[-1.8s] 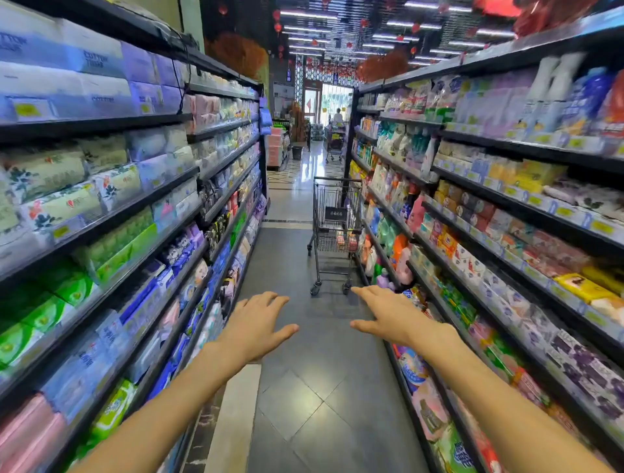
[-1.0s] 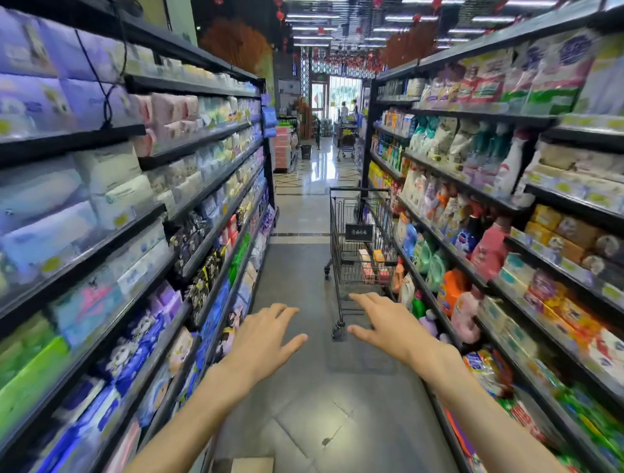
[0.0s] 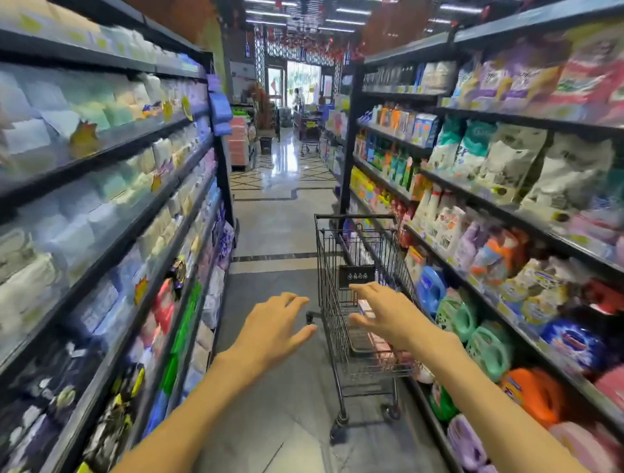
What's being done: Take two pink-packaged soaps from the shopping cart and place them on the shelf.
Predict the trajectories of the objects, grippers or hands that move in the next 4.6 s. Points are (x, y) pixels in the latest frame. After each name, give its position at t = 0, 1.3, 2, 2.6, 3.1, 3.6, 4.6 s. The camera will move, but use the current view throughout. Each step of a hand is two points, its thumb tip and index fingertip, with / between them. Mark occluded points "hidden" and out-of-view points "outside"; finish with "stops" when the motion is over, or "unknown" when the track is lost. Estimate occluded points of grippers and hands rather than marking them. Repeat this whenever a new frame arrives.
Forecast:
pink and white soap box: (382, 346) (382, 346) (382, 346) (382, 346) (375, 338) (370, 333) (417, 281)
pink soap box: (387, 360) (387, 360) (387, 360) (387, 360) (383, 358) (379, 372) (426, 306)
left hand: (315, 323)/(307, 296) (400, 248)/(412, 244) (378, 305)/(390, 306) (374, 331)/(385, 333) (372, 328)/(381, 328) (369, 323)/(377, 323) (411, 265)/(423, 266)
right hand: (349, 313)/(351, 281) (423, 250)/(441, 247) (395, 308)/(408, 312) (383, 332)/(393, 335) (387, 344)/(396, 346) (386, 359)/(393, 363) (413, 277)/(423, 289)

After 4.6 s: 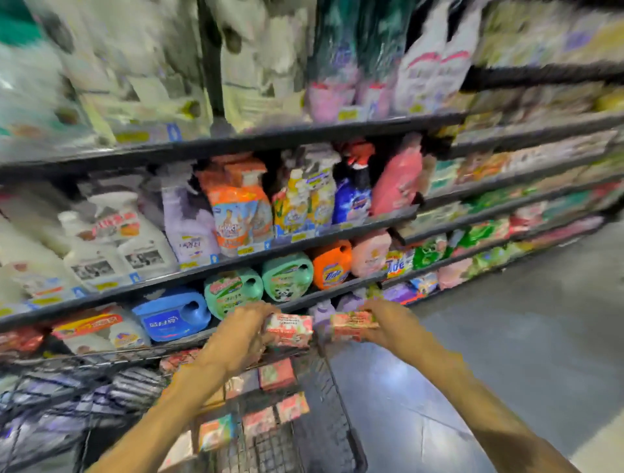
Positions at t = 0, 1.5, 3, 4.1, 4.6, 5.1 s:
pink and white soap box: (289, 331) outside outside (575, 111) (571, 113) (570, 113)
pink soap box: (353, 326) outside outside (588, 103) (581, 107) (572, 115)
left hand: (278, 335)/(280, 312) outside outside/(620, 84) (576, 112)/(566, 105) (570, 112)/(562, 103) (569, 113)/(562, 104)
right hand: (350, 335)/(358, 323) outside outside (608, 95)/(597, 89) (600, 101)/(591, 94) (588, 109)/(582, 100)

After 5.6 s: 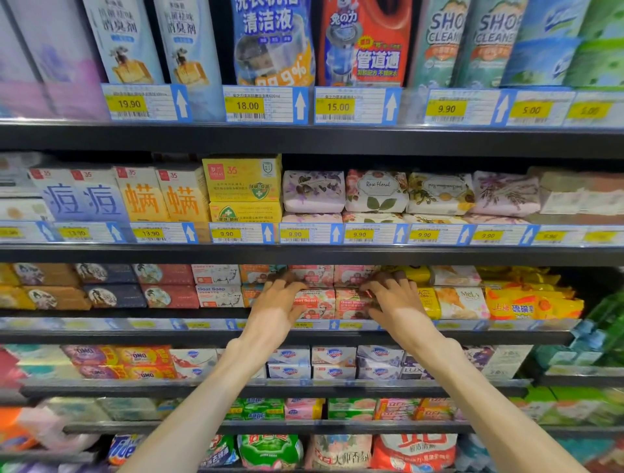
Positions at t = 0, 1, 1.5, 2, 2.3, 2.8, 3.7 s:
left hand: (304, 304)/(304, 284) outside unknown
right hand: (366, 304)/(364, 282) outside unknown

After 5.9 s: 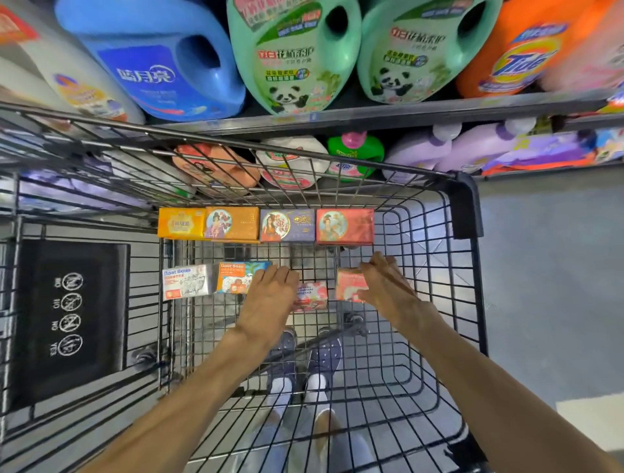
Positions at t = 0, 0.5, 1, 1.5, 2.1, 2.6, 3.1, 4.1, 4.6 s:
pink and white soap box: (308, 295) (310, 283) hidden hidden hidden hidden hidden hidden hidden
left hand: (285, 309)/(292, 283) (292, 296)/(293, 261) unknown

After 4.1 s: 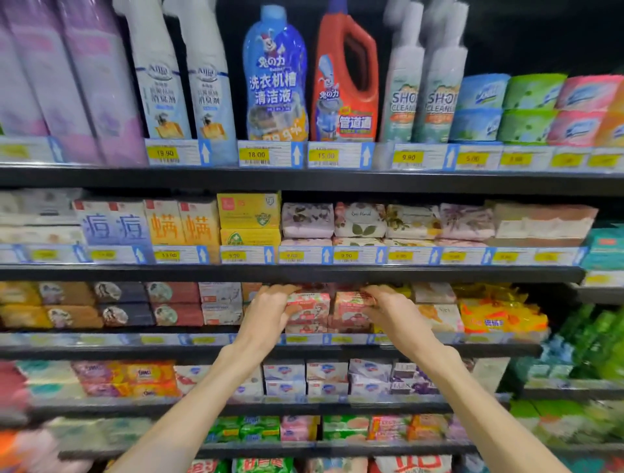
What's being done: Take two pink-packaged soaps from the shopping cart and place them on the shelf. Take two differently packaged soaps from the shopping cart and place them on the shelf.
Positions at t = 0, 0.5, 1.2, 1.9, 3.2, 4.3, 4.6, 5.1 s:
left hand: (298, 306)/(297, 288) (298, 303)/(295, 287) (296, 302)/(288, 300) (296, 309)/(292, 296) unknown
right hand: (364, 310)/(362, 288) (360, 305)/(358, 285) (356, 299)/(353, 281) (357, 302)/(357, 284) outside unknown

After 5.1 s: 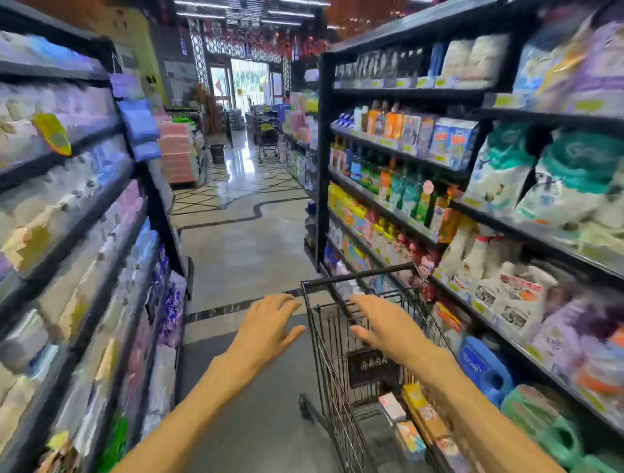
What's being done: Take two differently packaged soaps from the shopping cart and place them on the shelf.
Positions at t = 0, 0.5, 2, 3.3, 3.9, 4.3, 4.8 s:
white soap box: (392, 408) (392, 408) (392, 408) (393, 399) (444, 393) (519, 410) outside
orange and teal soap box: (409, 439) (409, 439) (409, 439) (406, 434) (461, 437) outside outside
left hand: (304, 326)/(299, 303) (376, 256)/(379, 242) (381, 391)/(393, 393) (384, 396)/(394, 393) (436, 384)/(447, 386) (505, 395)/(530, 407) outside
right hand: (351, 326)/(351, 293) (406, 256)/(412, 237) (409, 418)/(422, 413) (406, 442)/(423, 440) (464, 443)/(466, 448) outside unknown

